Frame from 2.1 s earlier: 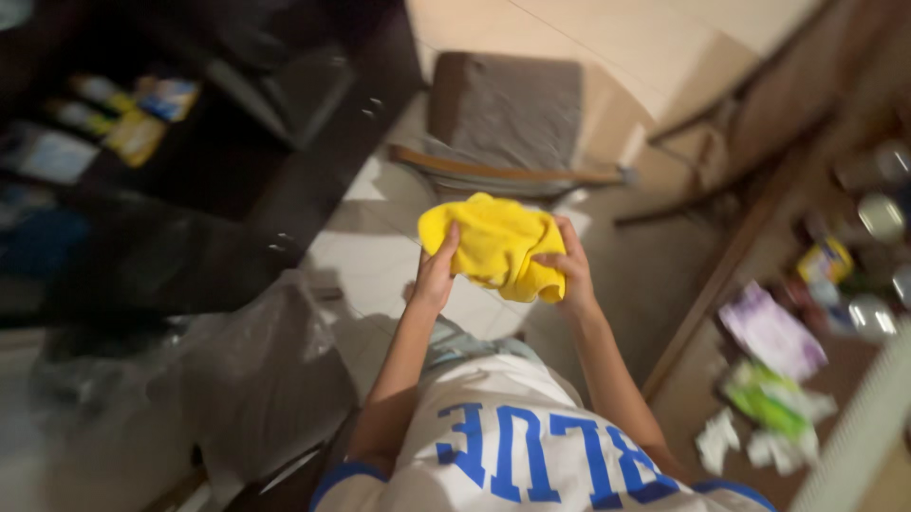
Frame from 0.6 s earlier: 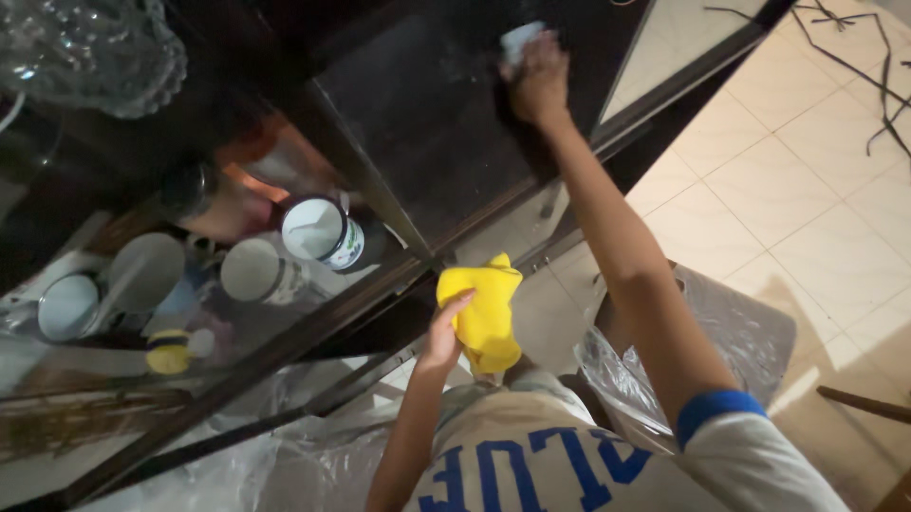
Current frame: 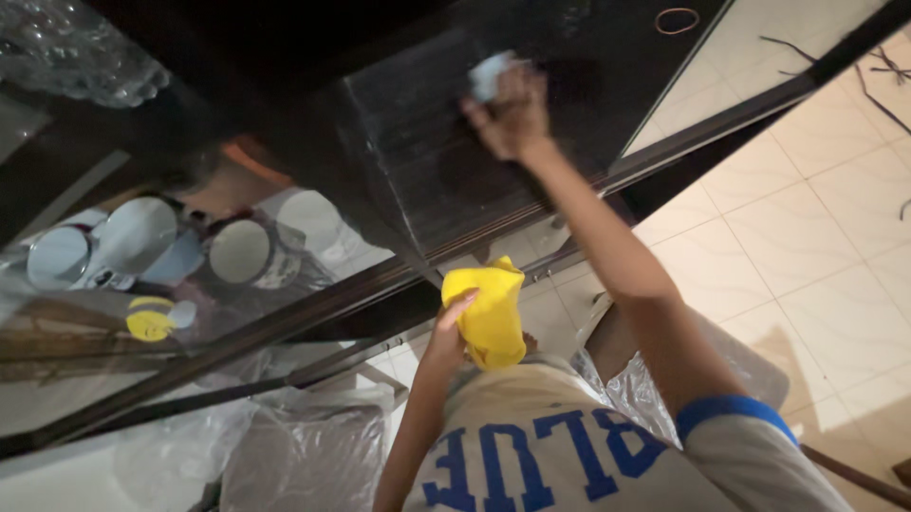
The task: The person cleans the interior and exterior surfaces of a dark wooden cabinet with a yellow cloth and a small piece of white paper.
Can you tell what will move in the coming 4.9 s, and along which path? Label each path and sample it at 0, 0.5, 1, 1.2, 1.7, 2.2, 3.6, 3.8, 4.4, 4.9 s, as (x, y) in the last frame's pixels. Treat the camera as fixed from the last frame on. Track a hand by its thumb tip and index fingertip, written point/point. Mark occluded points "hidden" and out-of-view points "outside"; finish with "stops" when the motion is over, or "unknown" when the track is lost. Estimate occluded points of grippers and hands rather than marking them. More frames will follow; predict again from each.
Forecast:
yellow cloth: (487, 313) (484, 310) (487, 306) (490, 308) (479, 306) (464, 321) (435, 260) (422, 265) (412, 261) (409, 270)
small white paper wipe: (490, 75) (438, 70) (468, 69) (402, 66) (463, 166) (448, 227) (387, 139) (391, 134) (321, 137) (288, 113)
left hand: (470, 296)/(484, 284) (459, 293)/(470, 282) (461, 296)/(470, 283) (460, 297)/(470, 282) (435, 291)/(454, 276) (422, 302)/(439, 286) (439, 288)/(441, 268) (415, 285)/(407, 272) (424, 274)/(407, 261) (423, 268)/(404, 261)
right hand: (458, 112)/(478, 71) (412, 99)/(441, 53) (456, 95)/(470, 56) (421, 106)/(393, 72) (453, 201)/(456, 143) (455, 260)/(439, 229) (414, 133)/(393, 127) (407, 145)/(390, 140) (345, 183)/(318, 169) (314, 162)/(298, 154)

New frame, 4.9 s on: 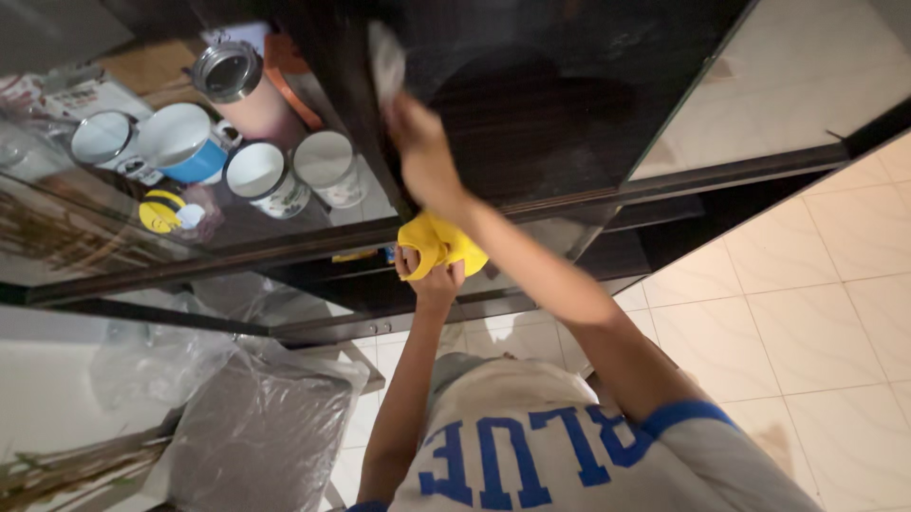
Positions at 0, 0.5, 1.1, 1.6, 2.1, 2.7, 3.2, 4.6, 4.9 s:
yellow cloth: (440, 247) (437, 241) (451, 231) (473, 217) (424, 248) (407, 258) (408, 260) (443, 270) (431, 258)
small white paper wipe: (386, 64) (379, 62) (381, 23) (377, 83) (387, 58) (398, 104) (390, 87) (380, 57) (397, 8)
left hand: (453, 250)/(439, 238) (454, 245)/(444, 230) (462, 238)/(447, 223) (469, 234)/(451, 220) (452, 258)/(438, 245) (433, 262)/(437, 244) (433, 266)/(440, 248) (458, 261)/(431, 263) (444, 257)/(424, 252)
right hand: (393, 116)/(381, 104) (387, 114)/(381, 86) (397, 67)/(384, 47) (380, 172)/(368, 110) (406, 103)/(372, 92) (416, 153)/(405, 133) (405, 117)/(393, 113) (399, 139)/(368, 74) (405, 78)/(370, 8)

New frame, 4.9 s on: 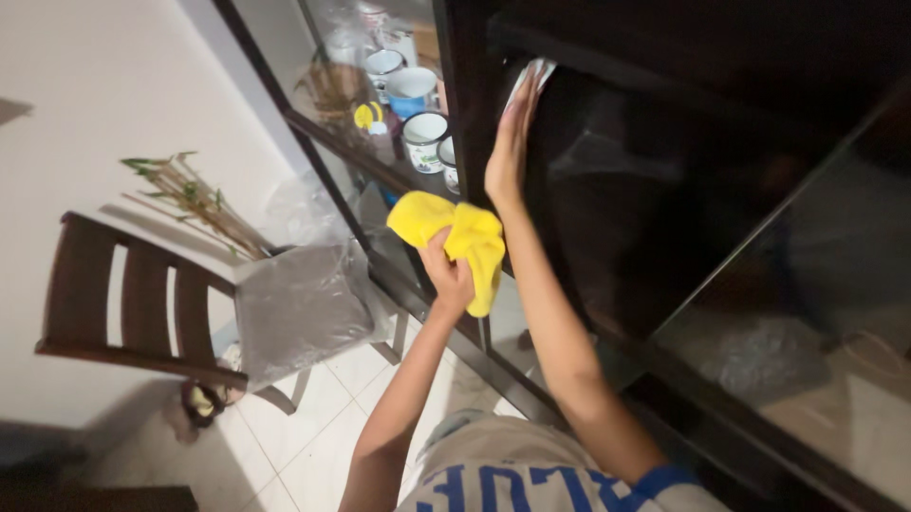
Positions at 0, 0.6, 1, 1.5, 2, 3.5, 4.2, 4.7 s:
yellow cloth: (453, 239) (438, 241) (440, 244) (449, 246) (451, 248) (452, 264) stops
small white paper wipe: (532, 80) (489, 88) (478, 85) (500, 71) (533, 79) (553, 94) (574, 100) (557, 124)
left hand: (462, 247)/(451, 230) (458, 251)/(449, 231) (460, 253)/(454, 237) (464, 261)/(458, 242) (463, 262)/(457, 245) (458, 273)/(454, 262) stops
right hand: (505, 114)/(523, 73) (458, 142)/(473, 91) (448, 137)/(462, 84) (479, 104)/(500, 62) (515, 104)/(538, 71) (570, 84)/(562, 76) (570, 103)/(578, 97) (547, 68)/(563, 49)

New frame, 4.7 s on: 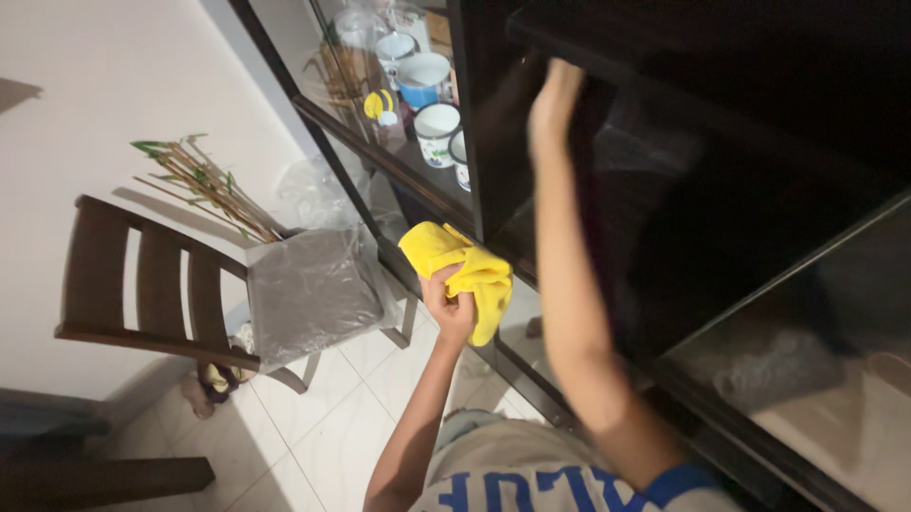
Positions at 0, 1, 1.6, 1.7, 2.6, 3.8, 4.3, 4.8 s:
yellow cloth: (460, 272) (445, 269) (444, 273) (447, 273) (464, 263) (391, 281) (401, 290) (419, 281)
small white paper wipe: (573, 117) (530, 180) (516, 207) (535, 199) (543, 191) (462, 255) (540, 224) (533, 201)
left hand: (462, 283)/(459, 269) (444, 282)/(442, 264) (438, 284)/(435, 268) (439, 286)/(438, 267) (460, 271)/(459, 254) (382, 287)/(376, 274) (389, 294)/(387, 282) (410, 291)/(406, 273)
right hand: (562, 60)/(581, 38) (519, 175)/(530, 167) (536, 221)/(528, 195) (551, 210)/(545, 185) (509, 214)/(532, 191) (481, 257)/(466, 243) (558, 217)/(553, 204) (531, 221)/(542, 219)

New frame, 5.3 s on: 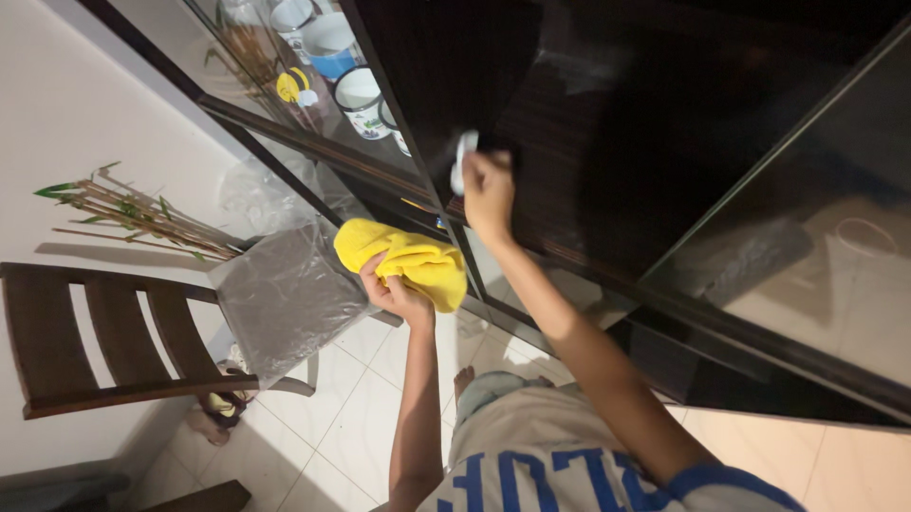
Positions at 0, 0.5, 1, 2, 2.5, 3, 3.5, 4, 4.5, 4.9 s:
yellow cloth: (403, 260) (410, 259) (391, 262) (421, 257) (426, 250) (419, 251) (420, 255) (406, 270) (405, 254) (399, 268)
small white paper wipe: (464, 159) (439, 143) (415, 130) (518, 88) (532, 65) (545, 45) (613, 59) (549, 110) (480, 165) (487, 163)
left hand: (390, 271)/(385, 256) (398, 264)/(394, 253) (380, 271)/(375, 257) (408, 264)/(406, 251) (412, 261)/(412, 246) (404, 264)/(403, 252) (406, 261)/(406, 251) (394, 280)/(392, 270) (387, 263)/(385, 254) (386, 276)/(383, 265)
right hand: (465, 160)/(465, 150) (436, 167)/(436, 147) (412, 163)/(412, 135) (506, 101)/(516, 84) (519, 7)/(515, 16) (549, 50)/(556, 40) (611, 66)/(621, 55) (554, 72)/(557, 52) (492, 170)/(494, 157) (501, 183)/(480, 149)

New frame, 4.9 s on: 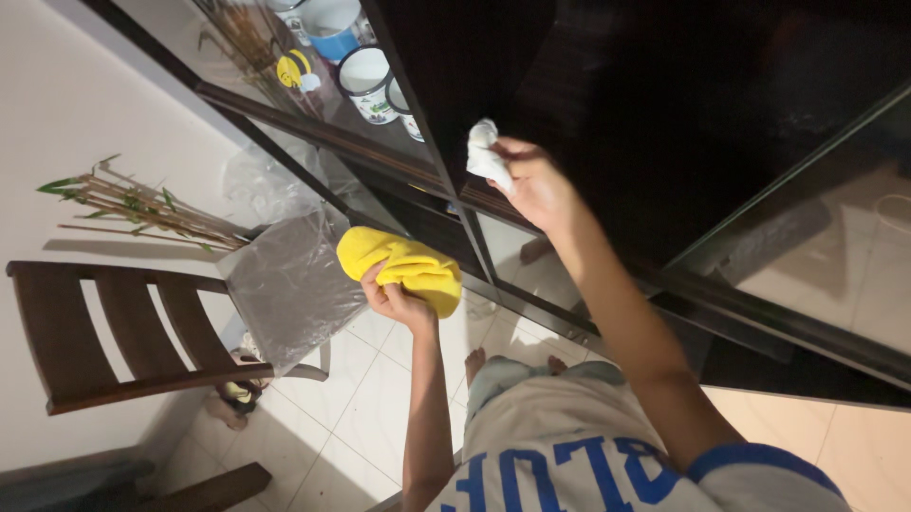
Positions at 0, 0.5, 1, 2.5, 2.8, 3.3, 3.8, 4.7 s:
yellow cloth: (401, 266) (430, 252) (423, 252) (420, 248) (420, 244) (422, 265) (417, 264) (412, 258)
small white paper wipe: (487, 154) (553, 19) (518, 65) hidden (479, 174) (596, 112) (702, 56) (490, 127)
left hand: (389, 276)/(386, 265) (416, 265)/(416, 249) (411, 264)/(409, 251) (402, 256)/(400, 245) (401, 250)/(398, 239) (403, 270)/(403, 260) (398, 271)/(398, 261) (392, 266)/(388, 256)
right hand: (503, 174)/(479, 139) (574, 25)/(567, 13) (529, 53)/(533, 41) (570, 69)/(575, 66) (493, 184)/(487, 178) (646, 28)/(669, 33) (660, 48)/(673, 44) (500, 140)/(498, 132)

